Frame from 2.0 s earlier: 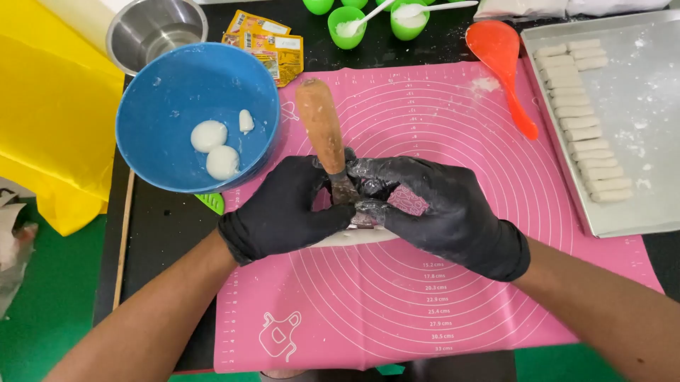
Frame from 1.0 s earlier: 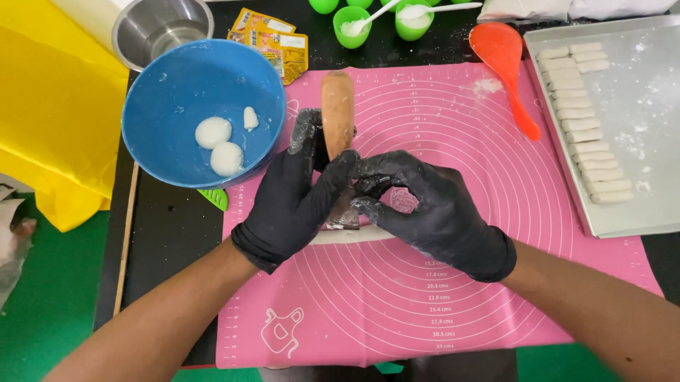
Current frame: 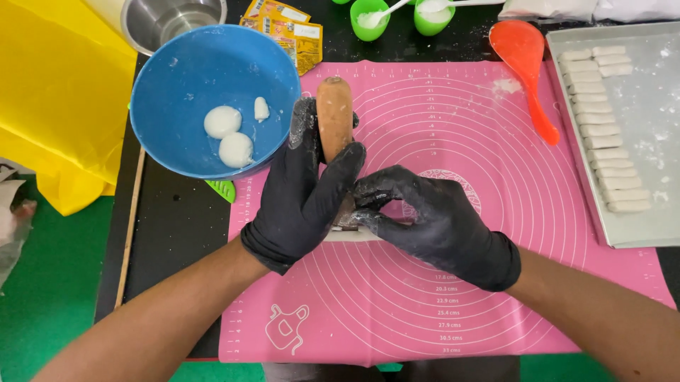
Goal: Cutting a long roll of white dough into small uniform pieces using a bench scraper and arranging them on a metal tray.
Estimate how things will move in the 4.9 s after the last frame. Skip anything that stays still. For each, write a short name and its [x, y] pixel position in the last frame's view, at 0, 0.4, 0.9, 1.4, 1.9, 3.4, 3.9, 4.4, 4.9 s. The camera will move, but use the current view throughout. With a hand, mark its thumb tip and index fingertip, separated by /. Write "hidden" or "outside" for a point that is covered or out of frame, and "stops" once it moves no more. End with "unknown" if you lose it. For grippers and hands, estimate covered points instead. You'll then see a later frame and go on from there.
wooden-handled metal scraper: [336, 151] [325, 152] [323, 167] [344, 143] [402, 102] [430, 202] [426, 207] [418, 216] [422, 199]
left hand: [353, 155]/[330, 104] [343, 144]/[342, 119] [337, 178]/[302, 146] [318, 152]/[314, 103] [393, 180]/[393, 166] [394, 217]/[400, 200] [396, 219]/[398, 201] [398, 225]/[396, 201] [399, 191]/[389, 196]
right hand: [361, 214]/[361, 187] [365, 212]/[360, 190] [365, 221]/[355, 195] [373, 202]/[374, 174] [408, 180]/[424, 129] [409, 240]/[415, 205] [404, 245]/[407, 206] [396, 250]/[397, 211] [399, 229]/[399, 191]

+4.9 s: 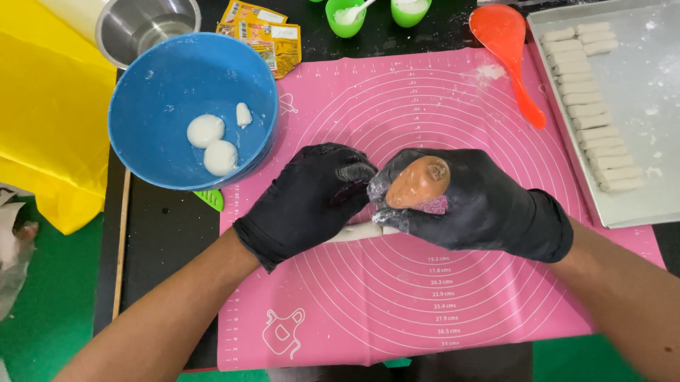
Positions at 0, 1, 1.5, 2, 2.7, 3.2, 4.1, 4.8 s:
wooden-handled metal scraper: [404, 194] [398, 193] [393, 198] [388, 209] [380, 208] [382, 183] [337, 205] [324, 216]
left hand: [380, 188]/[371, 193] [340, 177]/[368, 166] [343, 180]/[370, 165] [347, 179]/[369, 172] [341, 162]/[361, 175] [348, 213]/[313, 132] [353, 228]/[336, 130] [315, 121]/[374, 171]
right hand: [383, 227]/[379, 188] [382, 225]/[383, 178] [372, 235]/[363, 200] [366, 241]/[353, 201] [361, 237]/[345, 189] [369, 212]/[357, 180] [321, 237]/[309, 200] [320, 243]/[302, 205]

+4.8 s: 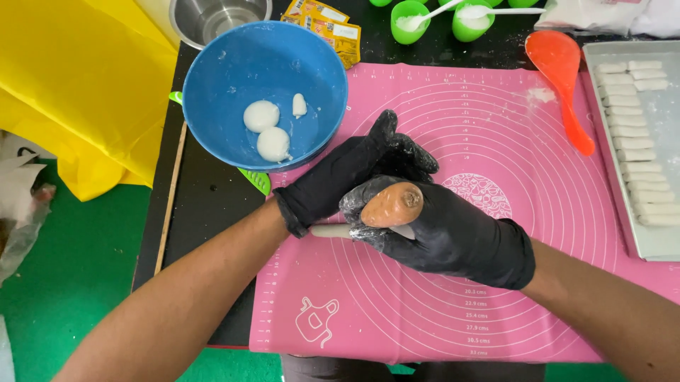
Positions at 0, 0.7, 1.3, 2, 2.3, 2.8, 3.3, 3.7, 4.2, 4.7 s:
wooden-handled metal scraper: [378, 212] [410, 182] [499, 129] [467, 141] [510, 98] [461, 146] [543, 82] [515, 96] [486, 108] [453, 140]
left hand: [391, 120]/[433, 175] [391, 114]/[398, 165] [406, 146]/[432, 170] [423, 188]/[439, 166] [421, 191]/[447, 155] [413, 189]/[440, 156] [407, 175]/[427, 151] [410, 178]/[429, 149] stops
right hand: [370, 238]/[358, 199] [390, 203]/[389, 176] [470, 154]/[475, 127] [455, 162]/[448, 132] [490, 116]/[489, 88] [452, 165]/[445, 138] [524, 98]/[531, 73] [502, 111]/[497, 88] [473, 125]/[467, 101] [458, 162]/[442, 124]

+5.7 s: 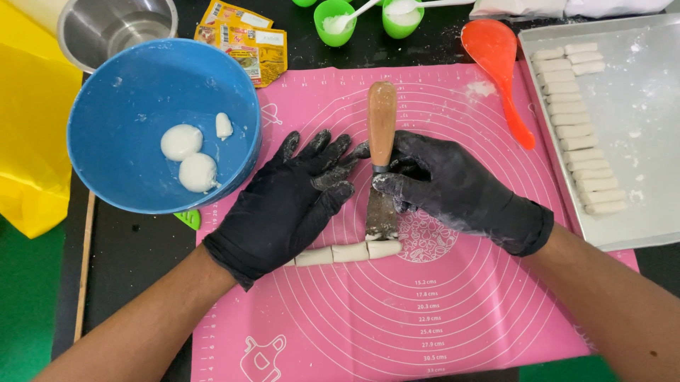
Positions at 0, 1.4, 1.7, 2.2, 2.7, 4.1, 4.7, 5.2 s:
wooden-handled metal scraper: [380, 160] [380, 210] [381, 245] [407, 205] [485, 65] [437, 173] [434, 171] [456, 161]
small white dough piece: [385, 249] [393, 289] [404, 321] [420, 303] [400, 155] [374, 146] stops
left hand: [340, 196]/[362, 155] [344, 195]/[363, 160] [342, 196]/[364, 161] [348, 182]/[364, 147] [383, 134]/[413, 151] [365, 160]/[383, 143] [378, 155]/[396, 143] [362, 154]/[385, 143]
right hand: [382, 184]/[368, 151] [386, 231]/[367, 204] [393, 263]/[379, 246] [414, 230]/[386, 215] [466, 83]/[464, 58] [419, 173]/[424, 143] [416, 175]/[416, 139] [420, 162]/[429, 145]

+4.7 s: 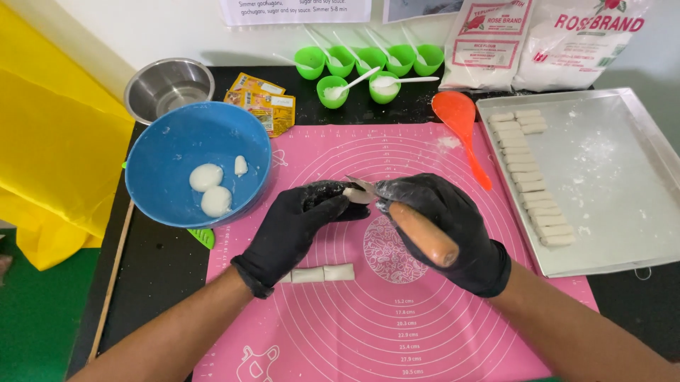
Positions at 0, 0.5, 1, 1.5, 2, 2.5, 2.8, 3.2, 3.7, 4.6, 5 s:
wooden-handled metal scraper: [403, 214] [415, 206] [381, 237] [385, 242] [390, 241] [427, 205] [409, 219] [398, 229] [397, 223] [401, 222] [407, 222]
small white dough piece: [357, 195] [355, 193] [341, 183] [348, 191] [351, 193] [350, 187] [349, 186] [348, 191] [347, 190] [351, 194] [351, 187]
left hand: [355, 200]/[371, 191] [344, 199]/[364, 191] [343, 188]/[354, 176] [352, 185]/[362, 186] [351, 188]/[363, 187] [337, 185]/[356, 184] [351, 198]/[359, 183] stops
right hand: [389, 217]/[387, 189] [390, 206]/[396, 194] [384, 220]/[369, 210] [385, 229]/[372, 215] [388, 237]/[381, 213] [394, 224]/[397, 196] [391, 228]/[393, 197] [404, 218]/[387, 206] [386, 231]/[384, 202] [388, 233]/[386, 197] [392, 227]/[392, 195]

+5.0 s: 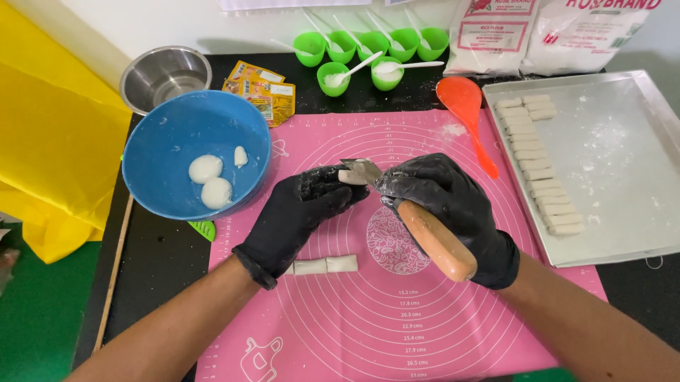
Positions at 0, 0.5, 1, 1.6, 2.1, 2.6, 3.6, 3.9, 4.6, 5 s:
wooden-handled metal scraper: [409, 212] [383, 236] [430, 192] [456, 105] [443, 130] [450, 131] stops
small white dough piece: [352, 177] [354, 178] [357, 178] [359, 191] [355, 181] [363, 171] [378, 191] [378, 202] [372, 197] [384, 199]
left hand: [352, 188]/[357, 170] [353, 190]/[362, 172] [347, 190]/[363, 174] [347, 186]/[362, 184] [355, 189]/[361, 169] [341, 182]/[368, 165] [347, 189]/[378, 191] [370, 214]/[394, 203] [369, 205]/[392, 198] [359, 214]/[385, 202]
right hand: [394, 217]/[394, 185] [378, 225]/[365, 213] [398, 183]/[411, 167] [449, 117]/[457, 103] [448, 133]/[454, 118] [404, 156]/[407, 132] [382, 197]/[377, 176] [376, 212]/[366, 194] [380, 202]/[380, 179] [381, 202]/[381, 183]

